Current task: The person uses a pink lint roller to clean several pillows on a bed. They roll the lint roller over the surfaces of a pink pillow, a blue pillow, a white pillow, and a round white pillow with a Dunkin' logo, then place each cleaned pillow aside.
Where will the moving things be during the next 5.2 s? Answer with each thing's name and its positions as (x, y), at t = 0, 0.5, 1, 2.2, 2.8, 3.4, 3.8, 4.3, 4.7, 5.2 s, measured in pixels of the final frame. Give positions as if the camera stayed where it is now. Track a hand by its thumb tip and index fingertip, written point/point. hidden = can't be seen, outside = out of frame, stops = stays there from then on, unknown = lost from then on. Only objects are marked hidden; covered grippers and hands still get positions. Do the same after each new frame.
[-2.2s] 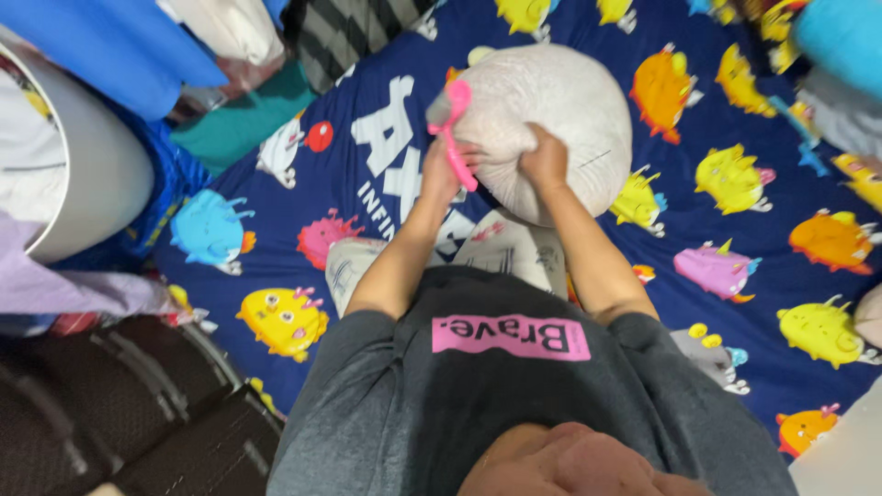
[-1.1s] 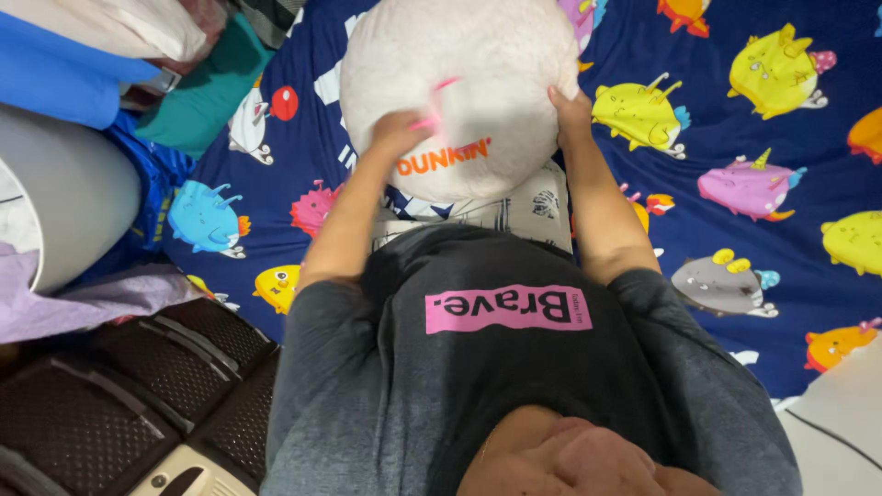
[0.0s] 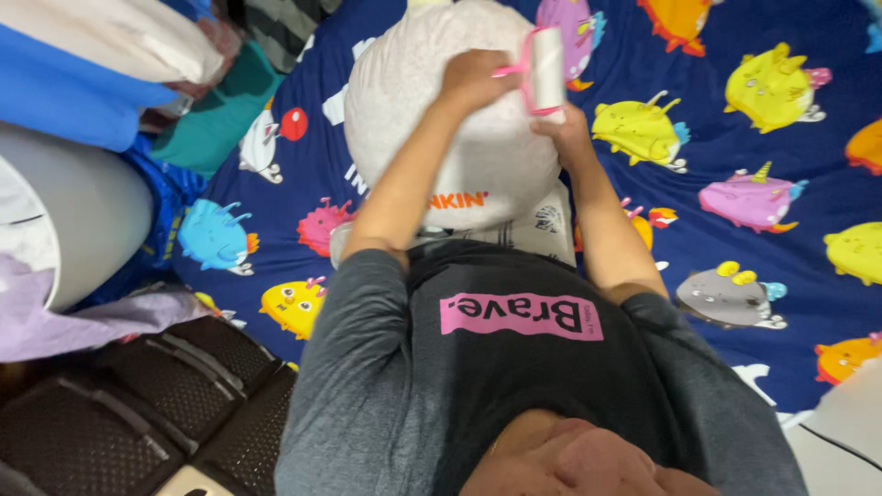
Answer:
round white Dunkin' pillow: (452, 116) (472, 108) (465, 114) (462, 106) (488, 75) (485, 76) (497, 73) (489, 68) (492, 82) (472, 86)
pink lint roller: (540, 70) outside (366, 50) (380, 158) outside (378, 60) outside (381, 49) (421, 147) (397, 22)
left hand: (501, 83)/(489, 79) (429, 17)/(428, 20) (369, 47)/(359, 57) (369, 166)/(379, 172) (394, 22)/(401, 26) (367, 76)/(368, 83) outside (373, 68)/(381, 86) (411, 160)/(419, 170) (383, 36)/(391, 40)
right hand: (534, 128)/(534, 100) (489, 138)/(505, 93) (468, 165)/(480, 113) (463, 153)/(476, 101) (561, 124)/(594, 110) (489, 114)/(527, 45) (494, 111)/(533, 49) (490, 106)/(529, 42) (507, 102)/(550, 46) (527, 146)/(545, 134)

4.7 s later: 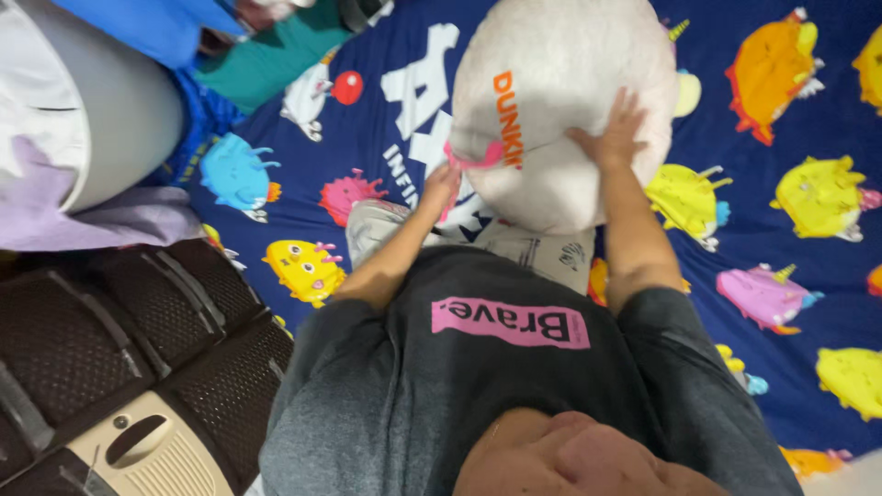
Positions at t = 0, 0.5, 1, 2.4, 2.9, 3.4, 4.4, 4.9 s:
round white Dunkin' pillow: (562, 107) (543, 107) (527, 102) (528, 97) (531, 105) (532, 107) (530, 102) (529, 113)
pink lint roller: (471, 149) (490, 21) (481, 99) (396, 188) (476, 38) (441, 58) (456, 121) (428, 183)
left hand: (458, 159)/(461, 171) (472, 31)/(477, 36) (475, 110)/(466, 104) (398, 194)/(390, 185) (462, 40)/(456, 60) (435, 41)/(432, 61) (446, 133)/(453, 129) (428, 188)/(420, 185)
right hand: (571, 132)/(631, 90) (576, 181)/(597, 175) (531, 157)/(573, 90) (535, 149)/(580, 86) (499, 154)/(544, 85) (502, 145)/(547, 85) (549, 111)/(582, 71) (584, 152)/(605, 143)

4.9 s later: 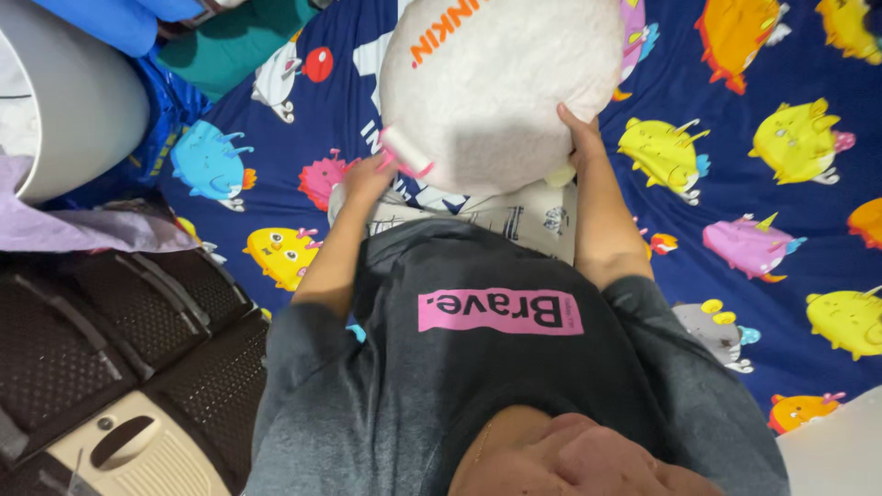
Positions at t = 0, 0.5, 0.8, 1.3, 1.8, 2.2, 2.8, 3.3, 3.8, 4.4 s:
round white Dunkin' pillow: (500, 76) (494, 79) (503, 76) (514, 55) outside outside outside outside outside outside
pink lint roller: (404, 154) (473, 149) (378, 130) (412, 59) outside outside outside outside outside outside
left hand: (405, 158)/(396, 157) (461, 167)/(455, 161) (374, 152)/(371, 158) (404, 69)/(416, 60) outside outside outside outside outside outside
right hand: (558, 109)/(578, 102) (560, 84)/(564, 77) (581, 102)/(629, 96) (545, 91)/(539, 79) (819, 72)/(815, 47) outside outside outside outside outside

